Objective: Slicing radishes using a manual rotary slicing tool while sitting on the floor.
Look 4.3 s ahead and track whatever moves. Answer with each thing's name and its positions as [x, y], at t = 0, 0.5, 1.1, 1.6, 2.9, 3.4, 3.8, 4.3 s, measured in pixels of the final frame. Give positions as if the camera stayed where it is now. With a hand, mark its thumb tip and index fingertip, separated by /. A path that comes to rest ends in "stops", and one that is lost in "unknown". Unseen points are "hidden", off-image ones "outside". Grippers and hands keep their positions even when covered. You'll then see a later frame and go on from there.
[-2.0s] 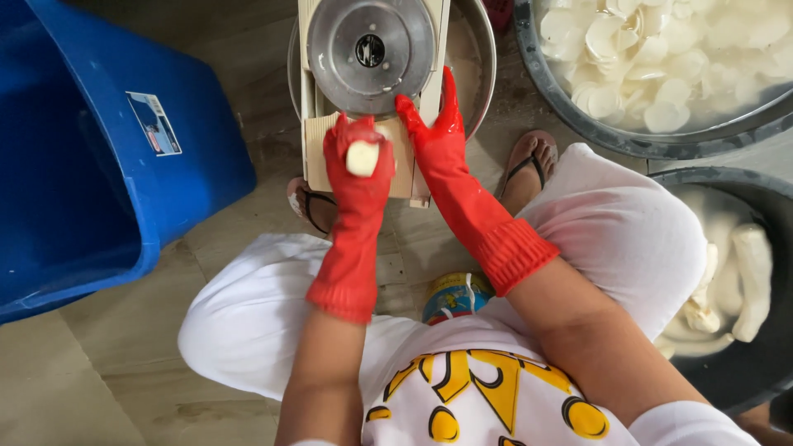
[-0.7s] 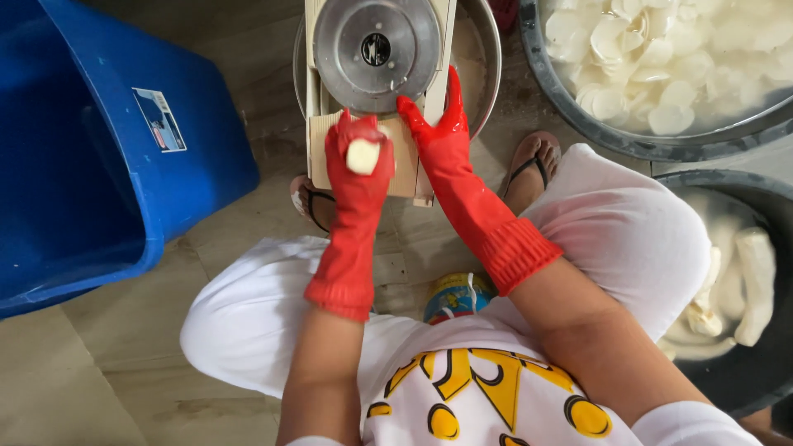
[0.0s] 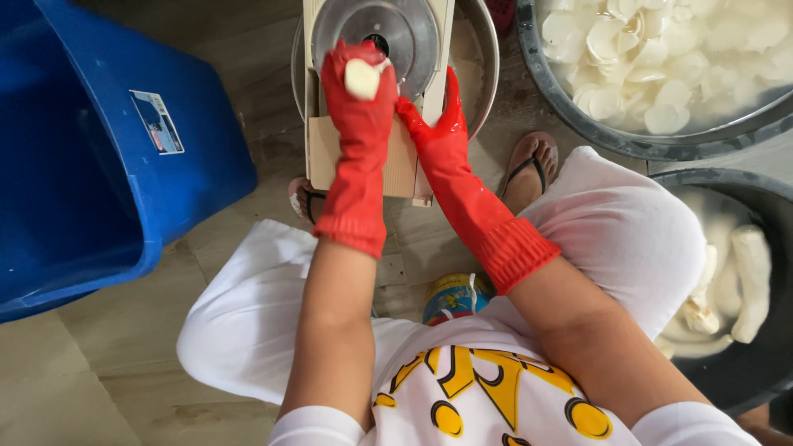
peeled white radish piece: [361, 79] [355, 77] [373, 158] [375, 157] [376, 154] [377, 154] stops
left hand: [388, 71]/[376, 61] [383, 68]/[368, 59] [371, 133]/[382, 139] [371, 136]/[384, 141] [368, 133]/[382, 142] [371, 123]/[386, 134] [366, 133]/[382, 141] [371, 126]/[387, 136]

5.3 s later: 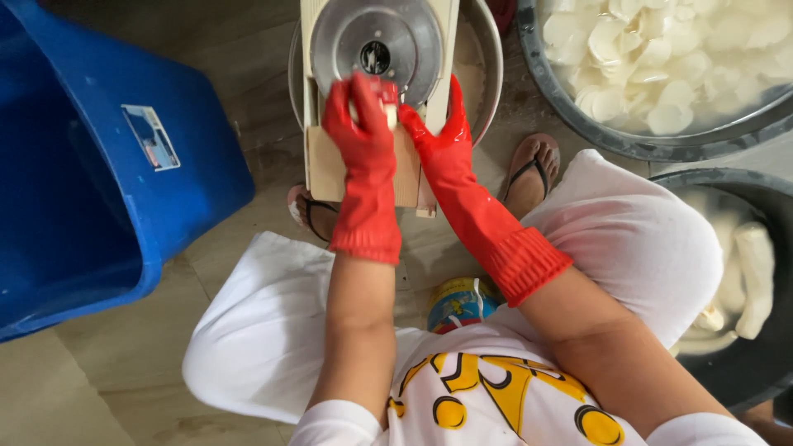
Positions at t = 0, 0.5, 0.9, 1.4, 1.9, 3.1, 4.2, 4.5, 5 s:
peeled white radish piece: [379, 115] [386, 87] [383, 110] [387, 93] [381, 100] [388, 94] [376, 147] [388, 88] [387, 104]
left hand: [362, 81]/[376, 91] [362, 57]/[377, 65] [360, 76]/[375, 86] [357, 53]/[376, 64] [353, 55]/[371, 71] [350, 52]/[350, 21] [340, 113]/[338, 88] [346, 41]/[345, 12] [350, 60]/[352, 33]

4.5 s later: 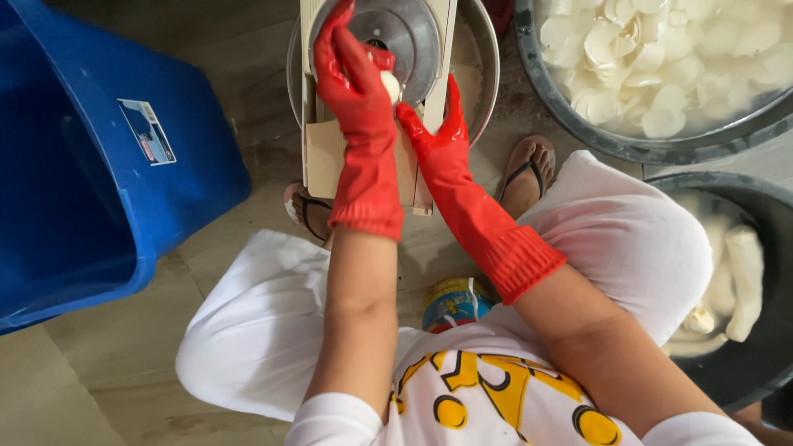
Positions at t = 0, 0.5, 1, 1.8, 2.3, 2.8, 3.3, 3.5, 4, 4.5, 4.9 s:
peeled white radish piece: [389, 87] [387, 102] [380, 123] [390, 89] [385, 95] [383, 86] [382, 97] [376, 138] stops
left hand: [348, 39]/[347, 10] [351, 58]/[354, 30] [343, 82]/[345, 57] [351, 41]/[354, 13] [349, 50]/[347, 24] [349, 34]/[346, 8] [374, 114]/[366, 69] [366, 161]/[358, 120] [357, 159]/[357, 115] [353, 153]/[355, 112] [349, 165]/[349, 120]

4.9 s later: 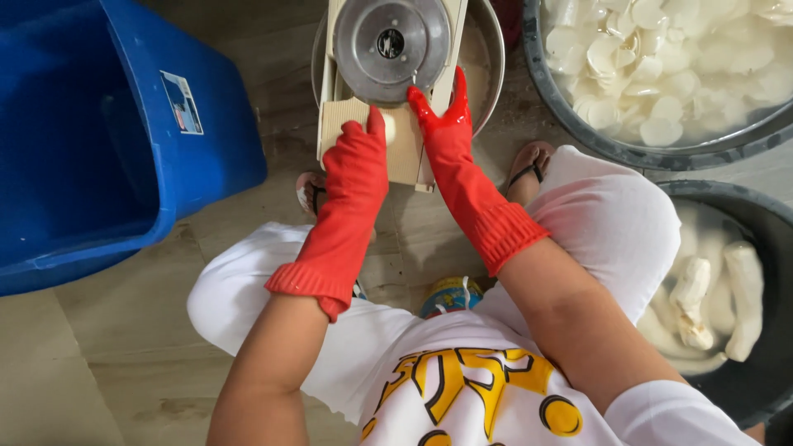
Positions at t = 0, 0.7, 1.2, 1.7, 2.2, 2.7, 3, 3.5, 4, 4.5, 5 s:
peeled white radish piece: [387, 128] [404, 74] [398, 92] [395, 108] [387, 127] [389, 123] [396, 100] [389, 118] [387, 125] [390, 116] [398, 97]
left hand: [364, 152]/[368, 109] [379, 90]/[381, 48] [379, 112]/[380, 68] [373, 125]/[376, 87] [365, 142]/[368, 104] [366, 141]/[369, 95] [384, 117]/[377, 76] [366, 138]/[370, 91] [360, 141]/[367, 98] [370, 133]/[369, 88] [387, 112]/[376, 67]

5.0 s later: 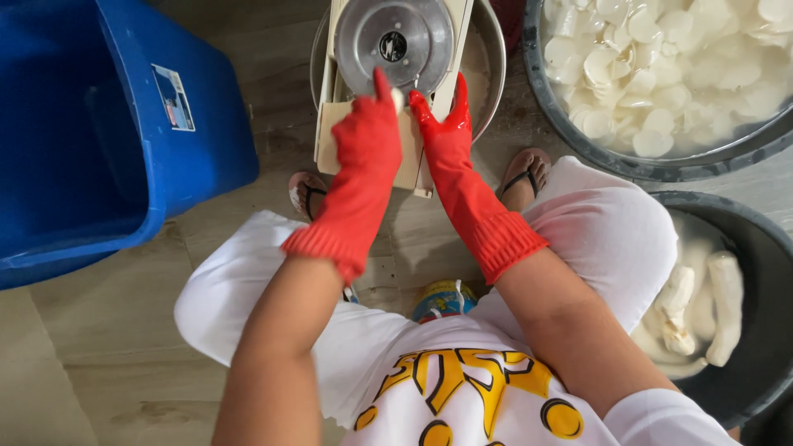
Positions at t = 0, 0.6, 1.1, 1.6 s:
peeled white radish piece: [396, 100] [407, 79] [400, 93] [394, 110]
left hand: [384, 115]/[376, 69] [395, 94]/[385, 47] [379, 111]/[379, 65] [379, 129]/[377, 83]

